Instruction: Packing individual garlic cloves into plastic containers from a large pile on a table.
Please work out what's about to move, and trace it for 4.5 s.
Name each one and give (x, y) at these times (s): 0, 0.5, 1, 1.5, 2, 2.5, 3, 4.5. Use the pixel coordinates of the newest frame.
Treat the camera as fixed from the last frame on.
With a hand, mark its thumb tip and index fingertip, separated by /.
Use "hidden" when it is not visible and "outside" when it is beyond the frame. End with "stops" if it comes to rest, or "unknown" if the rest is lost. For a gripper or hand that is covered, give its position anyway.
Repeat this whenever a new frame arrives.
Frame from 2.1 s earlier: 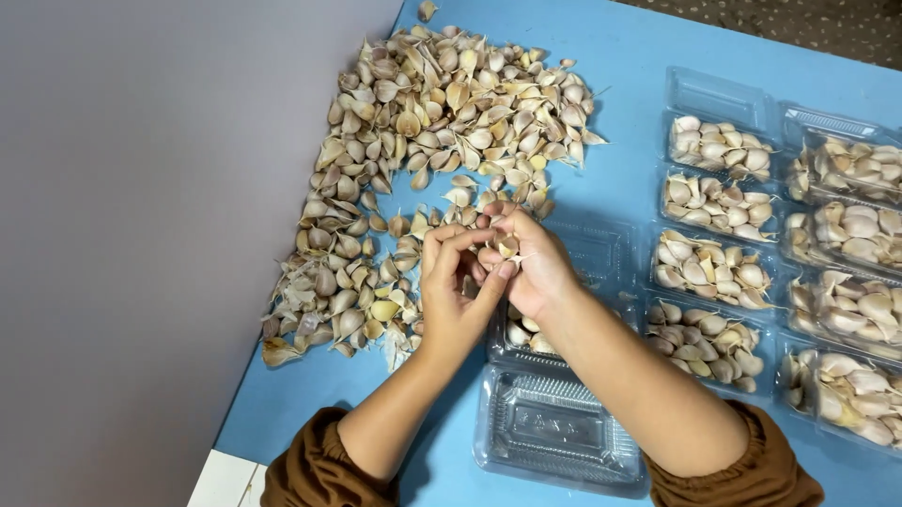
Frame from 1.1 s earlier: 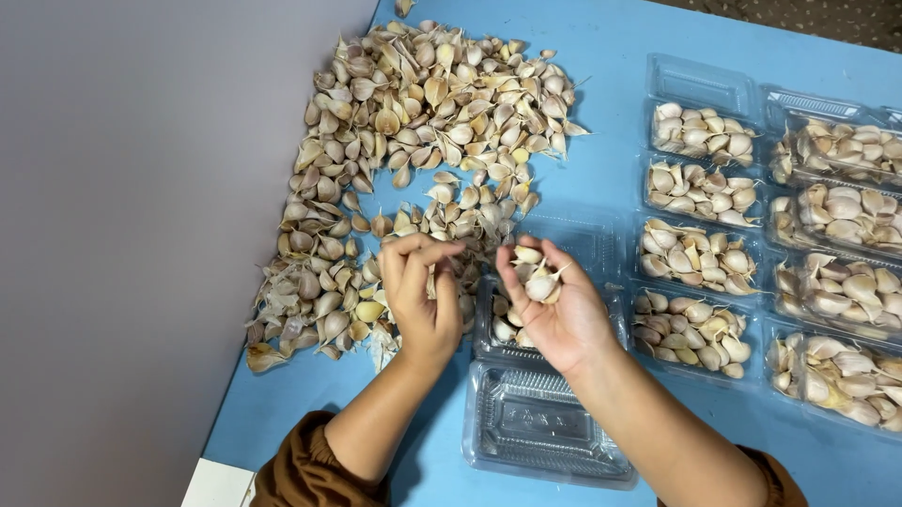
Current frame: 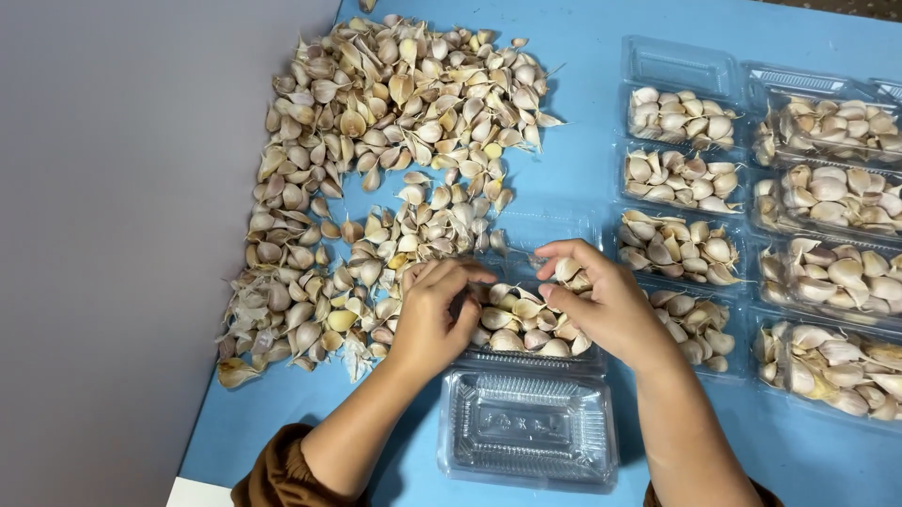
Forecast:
handful of garlic cloves: (569, 276) (521, 308) (530, 310) hidden hidden hidden hidden hidden
left hand: (474, 296)/(493, 283) (481, 296)/(486, 295) (491, 316)/(490, 311) (502, 322)/(507, 313) (501, 319)/(510, 306) (501, 318)/(516, 313) (503, 320)/(514, 317) (502, 319)/(515, 310)
right hand: (547, 290)/(538, 252) (532, 319)/(495, 285) (521, 317)/(509, 307) (568, 302)/(554, 293) (560, 327)/(558, 316) (536, 303)/(541, 285) (554, 298)/(545, 294) (563, 326)/(562, 314)

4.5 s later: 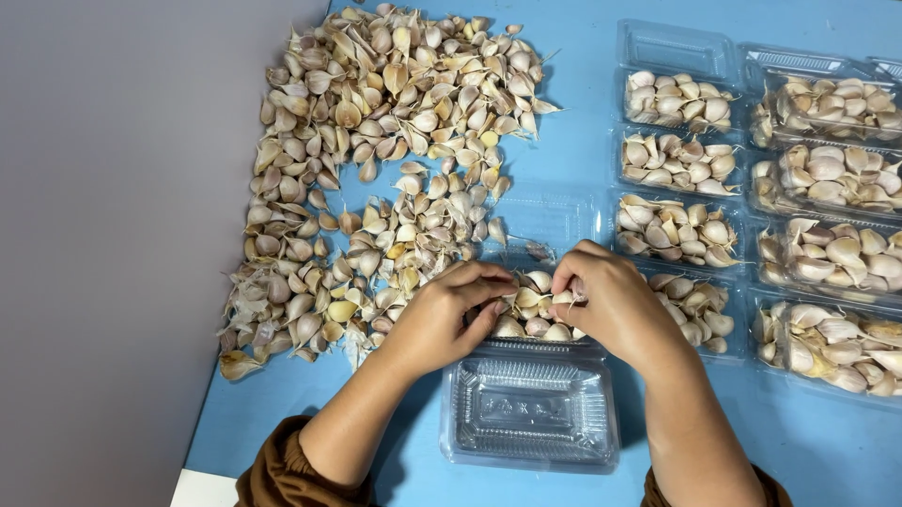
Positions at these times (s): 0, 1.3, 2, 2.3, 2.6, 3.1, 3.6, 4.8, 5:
pale garlic clove: hidden hidden (556, 298) (547, 303) (545, 279) (496, 311) (492, 314) hidden hidden
left hand: (503, 305)/(516, 295) (502, 305)/(516, 296) (504, 309)/(514, 304) (504, 313)/(513, 310) (467, 277)/(483, 262) (466, 278)/(480, 270) (466, 278)/(478, 270) (477, 304)/(477, 299) (475, 306)/(475, 301)
right hand: (564, 312)/(562, 300) (600, 321)/(596, 308) (553, 321)/(547, 313) (548, 316)/(541, 314) (550, 296)/(533, 270) (499, 318)/(494, 306) (498, 320)/(482, 310) (514, 295)/(501, 289) (512, 315)/(497, 302)

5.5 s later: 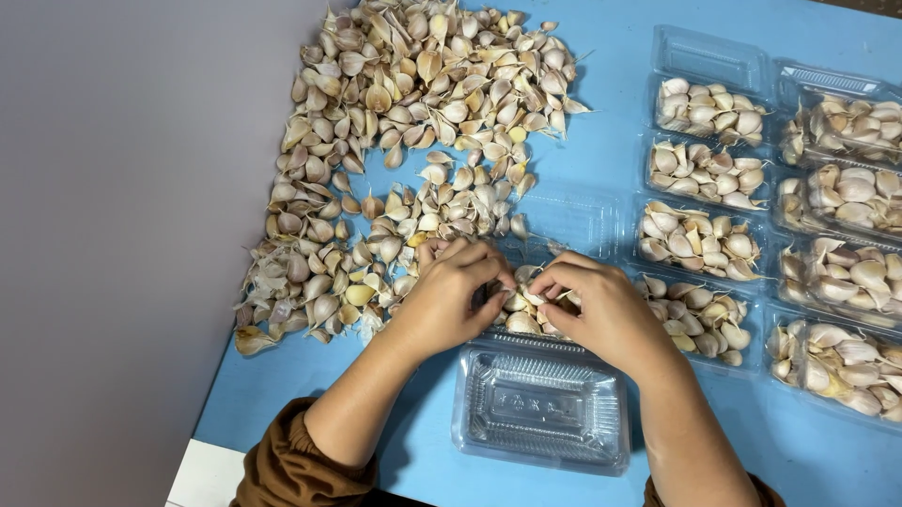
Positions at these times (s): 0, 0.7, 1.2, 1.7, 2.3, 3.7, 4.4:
handful of garlic cloves: hidden hidden hidden hidden hidden (433, 187) (468, 210)
left hand: (503, 300)/(503, 291) (516, 309)/(514, 305) (458, 252)/(482, 239) (365, 219)/(364, 197) (342, 208)/(340, 193) (398, 209)/(384, 183) (449, 222)/(437, 203)
right hand: (547, 310)/(537, 301) (547, 290)/(536, 291) (521, 313)/(495, 298) (480, 302)/(459, 267) (430, 256)/(403, 217) (429, 166)/(424, 155) (470, 186)/(467, 176)

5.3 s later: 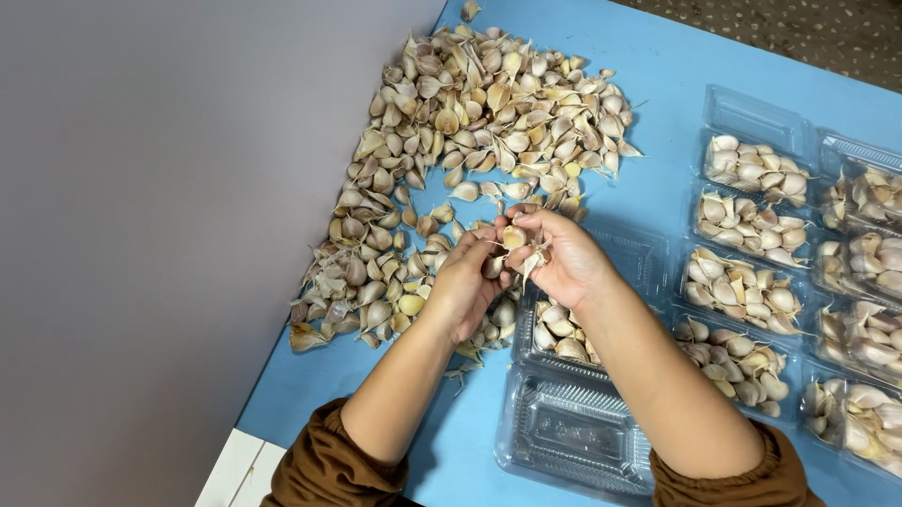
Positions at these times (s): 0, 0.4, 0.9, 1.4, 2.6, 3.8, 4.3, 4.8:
handful of garlic cloves: (523, 248) (523, 249) (514, 240) (530, 239) (523, 237) (513, 239) (535, 231) (533, 238)
left hand: (491, 233)/(500, 235) (505, 228)/(502, 214) (501, 239)/(495, 228) (500, 229)/(494, 248) (499, 236)/(493, 262) (481, 223)/(501, 264) (485, 219)/(483, 257) (479, 216)/(477, 257)
right hand: (515, 221)/(509, 209) (511, 222)/(508, 208) (505, 212)/(497, 211) (531, 222)/(510, 209) (520, 215)/(506, 204) (500, 228)/(495, 211) (537, 209)/(507, 201) (540, 237)/(505, 202)

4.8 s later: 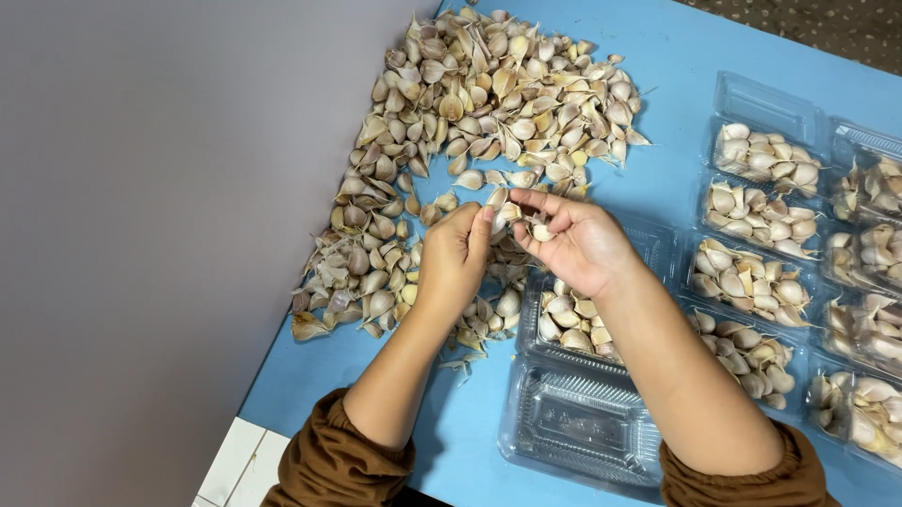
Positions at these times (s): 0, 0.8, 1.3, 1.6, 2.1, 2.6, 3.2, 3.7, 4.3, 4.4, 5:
handful of garlic cloves: (538, 228) (537, 240) (553, 242) (558, 246) (546, 246) (553, 237) (596, 245) (652, 299) (575, 281) (553, 261) (623, 282)
small bunch of garlic cloves: (502, 211) (503, 211) (506, 212) (507, 212) (509, 206) (507, 207) (545, 234) (599, 293) (539, 233) (531, 232) (592, 295)
left hand: (484, 205)/(482, 247) (486, 207)/(483, 247) (487, 209)/(487, 248) (492, 213)/(489, 250) (495, 213)/(487, 248) (495, 212)/(486, 253) (530, 243)/(512, 275) (587, 296)/(560, 318) (529, 244)/(522, 283) (523, 245)/(514, 283) (582, 301)/(553, 320)
right hand: (546, 227)/(510, 191) (521, 265)/(516, 239) (520, 251)/(527, 256) (528, 250)/(521, 248) (509, 228)/(507, 233) (520, 216)/(514, 214) (592, 208)/(569, 215) (663, 322)/(643, 271) (568, 293)/(553, 250) (540, 275)/(531, 234) (627, 277)/(603, 257)

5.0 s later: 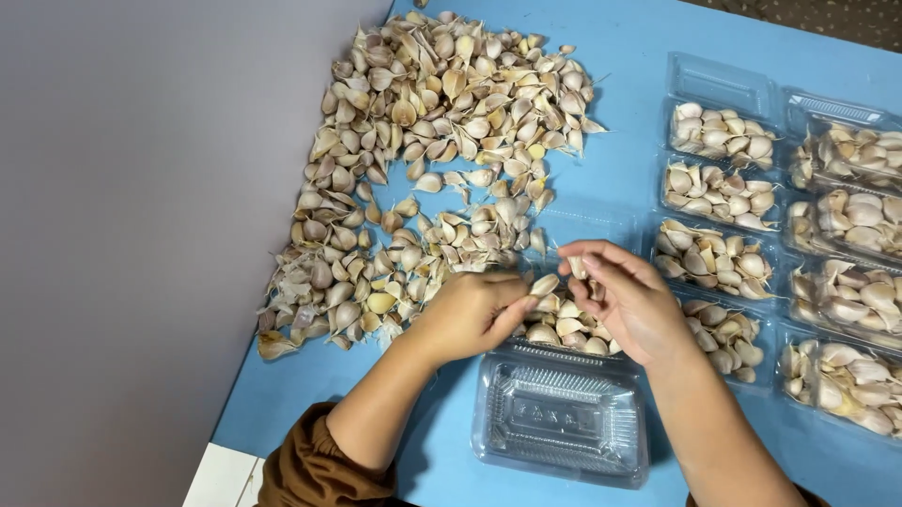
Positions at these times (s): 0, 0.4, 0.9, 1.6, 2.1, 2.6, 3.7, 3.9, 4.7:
handful of garlic cloves: (579, 272) (580, 304) (593, 306) hidden hidden hidden hidden hidden hidden
left hand: (533, 296)/(510, 316) (538, 314)/(523, 326) (539, 309)/(536, 311) (521, 282)/(509, 295) (506, 258)/(500, 278) (513, 263)/(507, 282) (543, 302)/(533, 302) stops
right hand: (582, 267)/(558, 249) (558, 309)/(548, 295) (571, 309)/(562, 299) (556, 313)/(534, 306) (554, 322)/(527, 310) (559, 321)/(533, 326) (598, 316)/(590, 298) (588, 313)/(576, 309) (605, 309)/(589, 289)

